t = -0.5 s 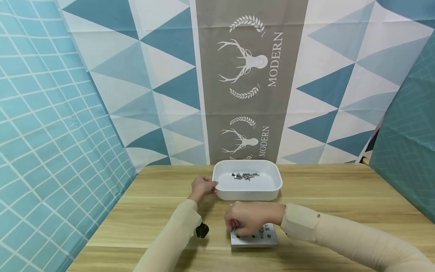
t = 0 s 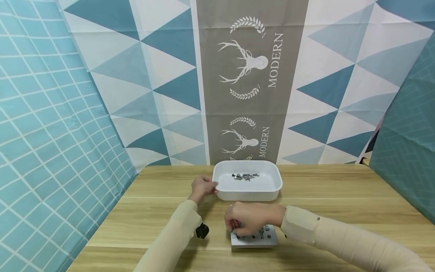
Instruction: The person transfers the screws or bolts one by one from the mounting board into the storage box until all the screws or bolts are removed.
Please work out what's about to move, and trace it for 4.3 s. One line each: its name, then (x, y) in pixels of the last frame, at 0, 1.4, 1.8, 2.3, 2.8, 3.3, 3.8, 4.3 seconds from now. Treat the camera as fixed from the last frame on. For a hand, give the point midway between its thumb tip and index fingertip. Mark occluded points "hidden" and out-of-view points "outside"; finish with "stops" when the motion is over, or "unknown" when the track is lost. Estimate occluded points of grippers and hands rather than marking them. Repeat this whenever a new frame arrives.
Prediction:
silver metal bolt: (233, 229) (234, 226) (238, 220) (242, 210) (243, 196) (244, 185) (246, 176) (246, 173)
right hand: (230, 233) (232, 224) (235, 219) (239, 208) (240, 194) (242, 184) (244, 176) (243, 169)

